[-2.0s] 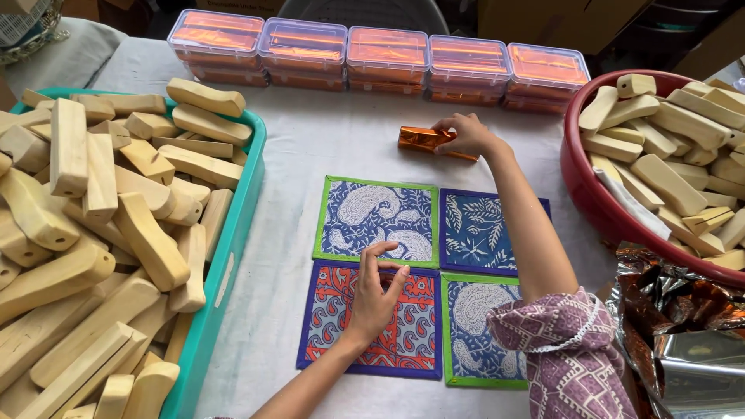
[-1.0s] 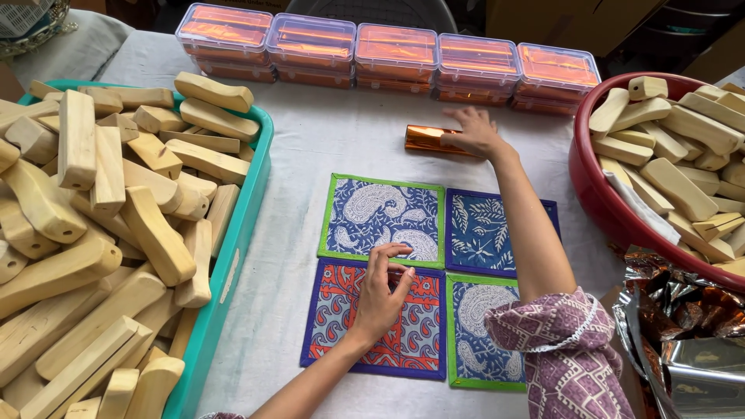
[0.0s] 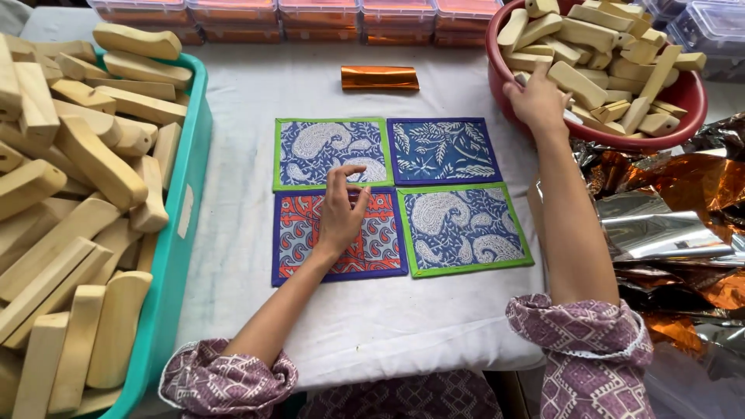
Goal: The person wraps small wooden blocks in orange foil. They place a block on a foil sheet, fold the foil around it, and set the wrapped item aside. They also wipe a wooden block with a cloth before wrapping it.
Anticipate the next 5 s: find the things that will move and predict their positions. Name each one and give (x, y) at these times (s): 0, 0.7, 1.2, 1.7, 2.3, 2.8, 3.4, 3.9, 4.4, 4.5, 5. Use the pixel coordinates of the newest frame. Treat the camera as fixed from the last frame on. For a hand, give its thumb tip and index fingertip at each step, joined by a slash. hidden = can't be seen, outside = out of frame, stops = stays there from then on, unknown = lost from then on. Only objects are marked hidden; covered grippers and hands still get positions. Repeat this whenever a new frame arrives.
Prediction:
white wiping cloth: (568, 115) (379, 209) stops
pale wooden block: (577, 85) (577, 85) (577, 85) (577, 85) (577, 85) (577, 85) (577, 85) (577, 85) (637, 55) (630, 60) (596, 87)
pale wooden block: hidden hidden hidden hidden (604, 65) (664, 52) (652, 63) hidden hidden hidden hidden
left hand: (368, 187)/(361, 169) (391, 194)/(385, 184) (388, 192)/(381, 186) stops
right hand: (508, 82)/(545, 50) (416, 117)/(411, 90) (547, 88)/(561, 85) (551, 104)/(569, 84) (597, 65)/(615, 57) (658, 51)/(687, 49) (606, 78)/(658, 59) (583, 110)/(621, 77) (628, 68)/(649, 68) (623, 75)/(641, 63) (595, 103)/(603, 84)

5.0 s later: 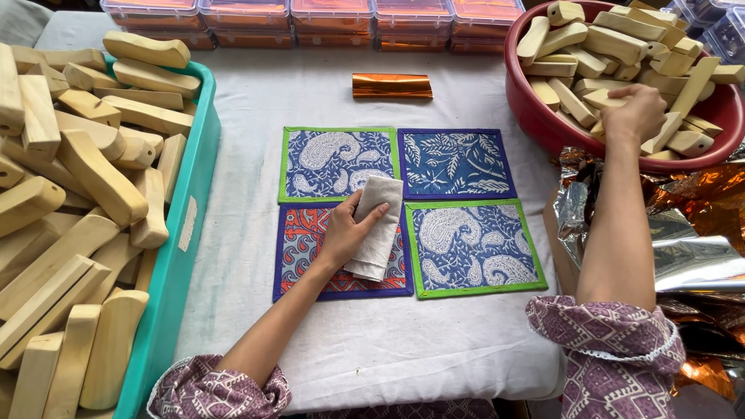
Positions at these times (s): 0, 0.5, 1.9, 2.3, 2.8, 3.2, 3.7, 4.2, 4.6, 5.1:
white wiping cloth: (376, 227) (376, 228) (333, 199) (380, 195) (394, 204) (379, 169) (380, 201) (384, 197) (386, 214) (374, 208)
pale wooden block: (605, 100) (611, 88) (376, 203) (374, 202) (371, 199) (371, 199) hidden hidden hidden hidden
left hand: (387, 210)/(380, 203) (387, 210)/(380, 204) (324, 192)/(319, 182) (335, 189)/(326, 173) (340, 191)/(334, 181) (337, 189)/(329, 179) (356, 196)/(351, 176) (348, 191)/(355, 186) (357, 195)/(349, 177) (342, 191)/(312, 178)
right hand: (605, 115)/(613, 96) (604, 99)/(618, 80) (361, 185)/(360, 177) (387, 180)/(386, 164) (378, 180)/(380, 174) (386, 153)/(379, 135) (370, 196)/(369, 168) (388, 179)/(381, 156) (367, 208)/(366, 179) (367, 198)/(372, 179)

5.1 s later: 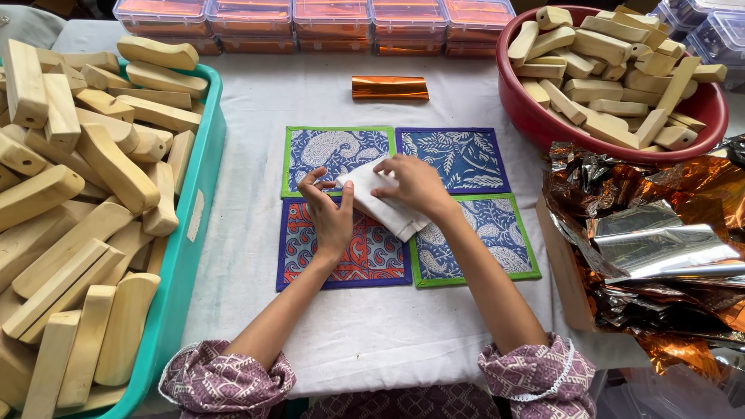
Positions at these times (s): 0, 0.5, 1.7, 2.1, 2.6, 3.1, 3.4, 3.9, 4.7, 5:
white wiping cloth: (382, 200) (372, 184) (372, 191) (389, 169) (412, 148) (372, 184) (419, 148) (395, 152) (386, 157) (388, 157)
pale wooden block: hidden hidden (354, 158) (378, 171) (413, 189) (341, 162) (402, 168) (405, 188) (403, 185) (402, 180)
left hand: (351, 183)/(323, 171) (351, 184)/(328, 171) (377, 195)/(336, 163) (380, 192)/(376, 174) (403, 223)/(404, 193) (379, 189)/(308, 152) (384, 198)/(377, 173) (395, 211)/(355, 173) (402, 216)/(372, 178) (400, 215)/(373, 181)
right hand: (375, 190)/(379, 172) (373, 192)/(371, 153) (365, 167)/(362, 150) (380, 159)/(395, 169) (431, 123)/(412, 138) (363, 168)/(354, 155) (415, 133)/(410, 130) (408, 138)/(422, 125) (401, 147)/(391, 144) (418, 141)/(400, 144)

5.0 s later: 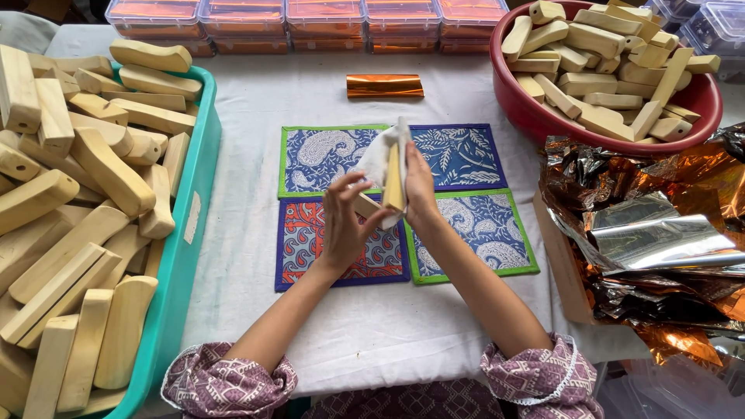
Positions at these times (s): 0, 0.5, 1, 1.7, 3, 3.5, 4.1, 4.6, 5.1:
white wiping cloth: (382, 157) (383, 161) (410, 135) (389, 139) (364, 189) (406, 139) (385, 158) (366, 171) (401, 150)
pale wooden block: (393, 180) (357, 155) (418, 183) (376, 157) (401, 176) stops
pale wooden block: (368, 207) (368, 207) (368, 207) (368, 207) (335, 196) (403, 179) (396, 178) (352, 142) (379, 171)
left hand: (394, 215)/(366, 182) (375, 192)/(325, 153) (398, 219)/(400, 196) (384, 196)/(336, 158) (351, 181)/(333, 181) (389, 210)/(372, 183) (387, 210)/(388, 187) (375, 196)/(336, 164) (365, 192)/(355, 164)
right hand: (412, 141)/(393, 144) (380, 154)/(372, 151) (418, 127)/(410, 128) (390, 143)/(386, 141) (366, 164)/(354, 154) (418, 128)/(408, 124) (402, 141)/(385, 142) (368, 162)/(365, 147) (396, 144)/(392, 149)

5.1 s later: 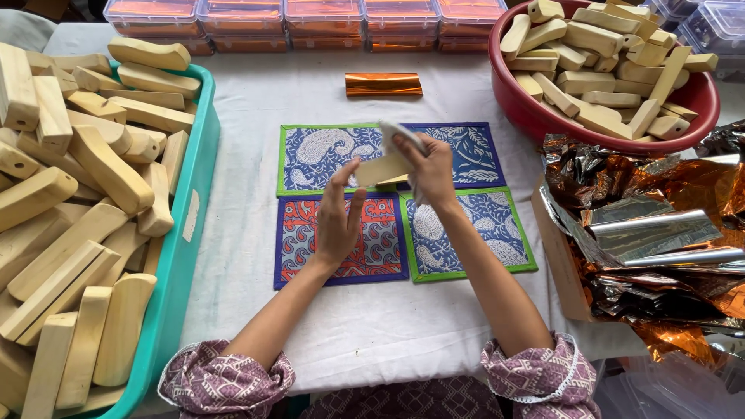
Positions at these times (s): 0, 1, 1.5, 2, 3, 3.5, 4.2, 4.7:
white wiping cloth: (400, 149) (371, 175) (399, 150) (398, 137) (401, 153) (366, 180) (422, 128) (375, 164)
pale wooden block: (381, 170) (338, 160) (393, 177) (398, 176) (380, 169) (348, 141) (400, 147) (401, 141)
left hand: (365, 191)/(355, 162) (373, 188)/(308, 148) (378, 203)/(361, 180) (391, 211)/(388, 186) (358, 188)/(351, 161) (367, 188)/(328, 154) (372, 187)/(353, 163) (368, 185)/(353, 163)
right hand: (395, 143)/(391, 148) (362, 163)/(354, 156) (403, 134)/(397, 133) (408, 138)/(399, 137) (397, 144)/(389, 145) (365, 165)/(364, 150) (424, 133)/(422, 117) (379, 172)/(379, 147)

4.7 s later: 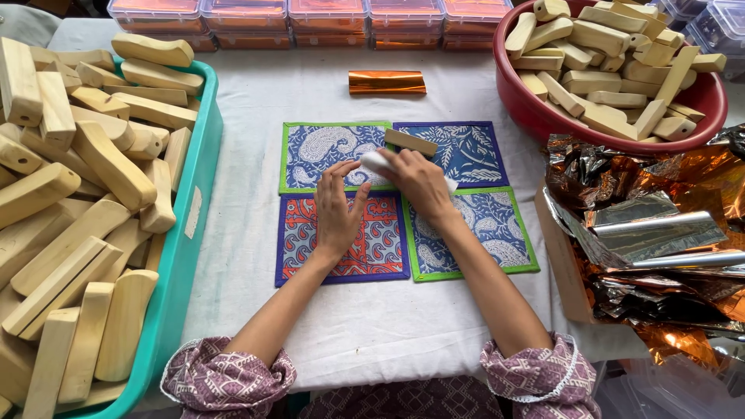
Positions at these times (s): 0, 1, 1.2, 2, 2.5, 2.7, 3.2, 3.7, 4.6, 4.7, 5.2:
white wiping cloth: (377, 164) (409, 151) (416, 148) (401, 168) (386, 179) (370, 186) (392, 177) (518, 166) (509, 162) stops
pale wooden block: (395, 179) (381, 190) (388, 195) (382, 199) (382, 199) (382, 199) (382, 199) (382, 199) (404, 196) (408, 193) (416, 182)
pale wooden block: (410, 143) (410, 143) (410, 143) (377, 182) (382, 150) (360, 146) (370, 188) (358, 166) (388, 171) (391, 172) (403, 174)
left hand: (370, 185)/(355, 163) (385, 204)/(370, 162) (385, 204)/(367, 176) (364, 183)/(362, 157) (382, 206)/(369, 179) (370, 189)/(328, 173) (381, 202)/(378, 179) (358, 179)/(350, 168) (387, 170)/(378, 161) (391, 176)/(382, 166) (410, 195)/(396, 164)
right hand: (381, 173)/(382, 147) (375, 165)/(375, 173) (427, 133)/(409, 149) (399, 150)/(396, 151) (395, 145)/(387, 143) (370, 156)/(376, 141) (388, 154)/(382, 152) (467, 157)/(484, 140) (403, 170)/(395, 158) (404, 168)/(398, 156) (411, 167)/(405, 155)

